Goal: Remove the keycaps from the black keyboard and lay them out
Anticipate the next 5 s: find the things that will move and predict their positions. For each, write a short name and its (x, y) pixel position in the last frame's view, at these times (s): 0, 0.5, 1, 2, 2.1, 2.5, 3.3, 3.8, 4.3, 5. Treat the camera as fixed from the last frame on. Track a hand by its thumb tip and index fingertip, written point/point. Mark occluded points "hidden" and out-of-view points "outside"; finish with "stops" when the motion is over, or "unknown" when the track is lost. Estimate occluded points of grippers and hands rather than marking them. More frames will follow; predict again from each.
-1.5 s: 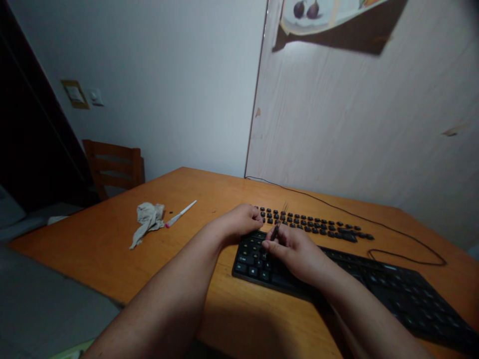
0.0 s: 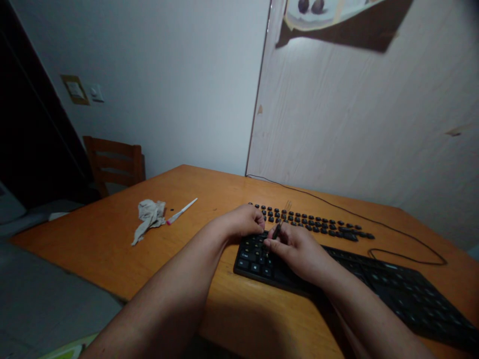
wire keycap puller with black handle: (277, 231) (277, 231) (276, 231) (301, 213) (300, 213) (300, 215) (293, 216) (286, 214) (281, 214) (274, 217)
black keycap: hidden hidden hidden (279, 221) (279, 220) (276, 215) (270, 211) (271, 214) (268, 221) (264, 224)
left hand: (260, 233)/(262, 235) (259, 233)/(261, 235) (259, 233)/(262, 236) (282, 217)/(283, 220) (283, 216)/(283, 220) (279, 217)/(279, 215) (270, 213)/(269, 207) (276, 217)/(277, 213) (258, 203)/(256, 204) (250, 205)/(250, 204)
right hand: (268, 242)/(271, 244) (268, 242)/(271, 244) (268, 241)/(271, 244) (288, 215)/(288, 215) (288, 215)/(287, 215) (289, 216)/(288, 214) (278, 217)/(275, 212) (274, 218)/(272, 216) (273, 221)/(273, 220) (268, 226)/(268, 225)

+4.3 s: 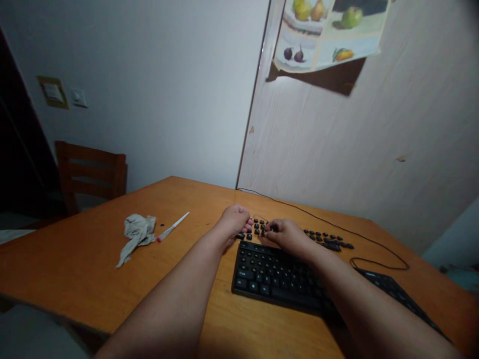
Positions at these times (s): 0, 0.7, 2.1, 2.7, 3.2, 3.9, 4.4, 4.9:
wire keycap puller with black handle: (274, 227) (267, 230) (315, 221) (297, 233) (291, 247) (286, 252) stops
left hand: (252, 217)/(251, 218) (245, 219)/(244, 218) (246, 219)/(247, 219) (257, 232)/(257, 235) (261, 237)/(262, 241) (263, 240)/(264, 244) (264, 240)/(263, 245) (265, 253)/(266, 249)
right hand: (267, 235)/(267, 234) (262, 240)/(261, 239) (311, 211)/(305, 215) (293, 224)/(283, 230) (283, 252)/(279, 249) (277, 261)/(277, 258) (274, 265)/(273, 262) (276, 261)/(275, 263)

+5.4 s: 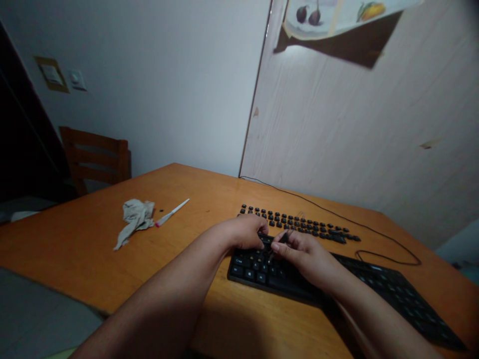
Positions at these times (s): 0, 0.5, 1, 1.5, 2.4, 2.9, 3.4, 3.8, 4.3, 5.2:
wire keycap puller with black handle: (283, 239) (295, 228) (304, 221) (302, 226) (300, 229) (297, 231) (296, 223) (282, 222) (279, 223) (279, 223)
black keycap: (268, 256) (278, 245) (281, 226) (278, 221) (279, 222) (281, 226) (281, 226) (268, 227) stops
left hand: (260, 248)/(266, 240) (259, 248)/(266, 240) (280, 223)/(281, 226) (276, 224)/(278, 219) (278, 224)/(279, 218) (279, 226)/(280, 221) (258, 208)/(258, 206) (255, 207)/(256, 207) unknown
right hand: (273, 245)/(273, 248) (286, 229)/(285, 239) (295, 223)/(293, 222) (291, 225)/(286, 223) (283, 228)/(281, 222) (283, 231)/(281, 227) (283, 227)/(283, 227) (273, 229)/(272, 228) (270, 231)/(269, 229) (269, 228)/(271, 228)

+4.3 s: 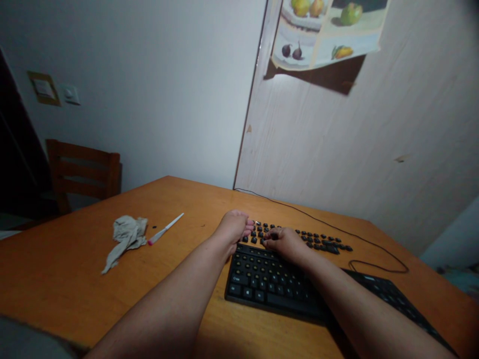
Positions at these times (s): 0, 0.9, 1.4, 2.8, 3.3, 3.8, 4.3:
wire keycap puller with black handle: (275, 235) (275, 236) (308, 227) (299, 252) (291, 260) (286, 262) (288, 255)
right hand: (266, 244)/(266, 242) (265, 241)/(267, 241) (307, 217)/(296, 225) (289, 258)/(287, 254) (282, 268)/(280, 265) (279, 276)/(276, 276) (279, 264)/(279, 269)

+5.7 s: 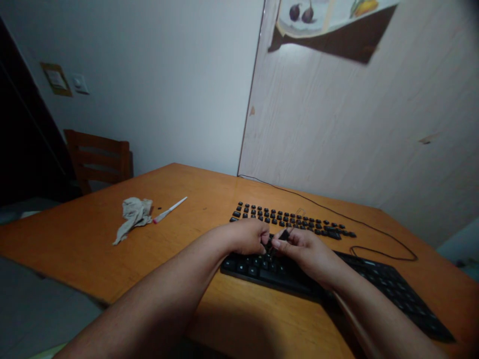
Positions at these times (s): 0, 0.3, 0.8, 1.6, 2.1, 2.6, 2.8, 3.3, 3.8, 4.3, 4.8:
wire keycap puller with black handle: (284, 236) (282, 238) (295, 226) (298, 222) (312, 221) (294, 231) (293, 233) (296, 224) (283, 222) stops
black keycap: (269, 252) (269, 252) (277, 246) (276, 227) (273, 222) (274, 225) (276, 228) (280, 226) (271, 225) stops
left hand: (261, 253)/(264, 246) (262, 253)/(264, 247) (261, 253)/(264, 246) (276, 225)/(276, 224) (271, 223)/(271, 219) (272, 227)/(272, 220) (273, 229)/(273, 220) (256, 203)/(254, 202) (255, 205)/(254, 204) stops
right hand: (273, 242)/(274, 249) (272, 245)/(272, 250) (282, 232)/(281, 241) (286, 225)/(283, 223) (299, 218)/(293, 219) (280, 232)/(278, 226) (281, 233)/(277, 227) (285, 229)/(285, 228) (276, 229)/(275, 229) stops

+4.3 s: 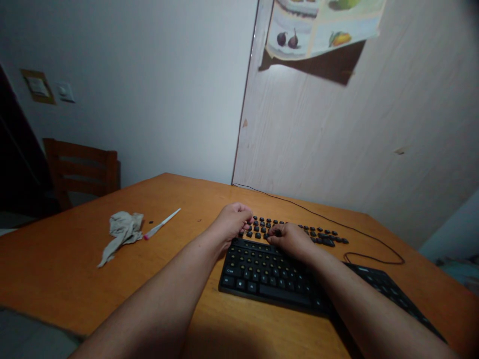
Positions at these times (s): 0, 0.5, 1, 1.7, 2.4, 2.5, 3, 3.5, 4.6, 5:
wire keycap puller with black handle: (278, 232) (278, 233) (302, 227) (299, 246) (290, 253) (288, 256) (288, 253) (290, 250) (299, 240) (306, 238)
black keycap: hidden hidden hidden hidden hidden hidden hidden (276, 267) (278, 247) (274, 244)
left hand: (253, 217)/(252, 216) (253, 218)/(252, 217) (256, 223)/(256, 223) (267, 239)/(266, 240) (267, 242)/(268, 244) (268, 242)/(268, 244) (267, 264)/(270, 262) (264, 271)/(268, 270) (279, 246)/(280, 246) (275, 243)/(275, 240)
right hand: (271, 240)/(269, 239) (270, 238)/(271, 238) (299, 214)/(288, 225) (288, 250)/(287, 251) (282, 263)/(281, 264) (281, 264)/(280, 267) (279, 262)/(278, 266) (280, 257)/(278, 264) (289, 244)/(284, 242) (296, 239)/(289, 238)

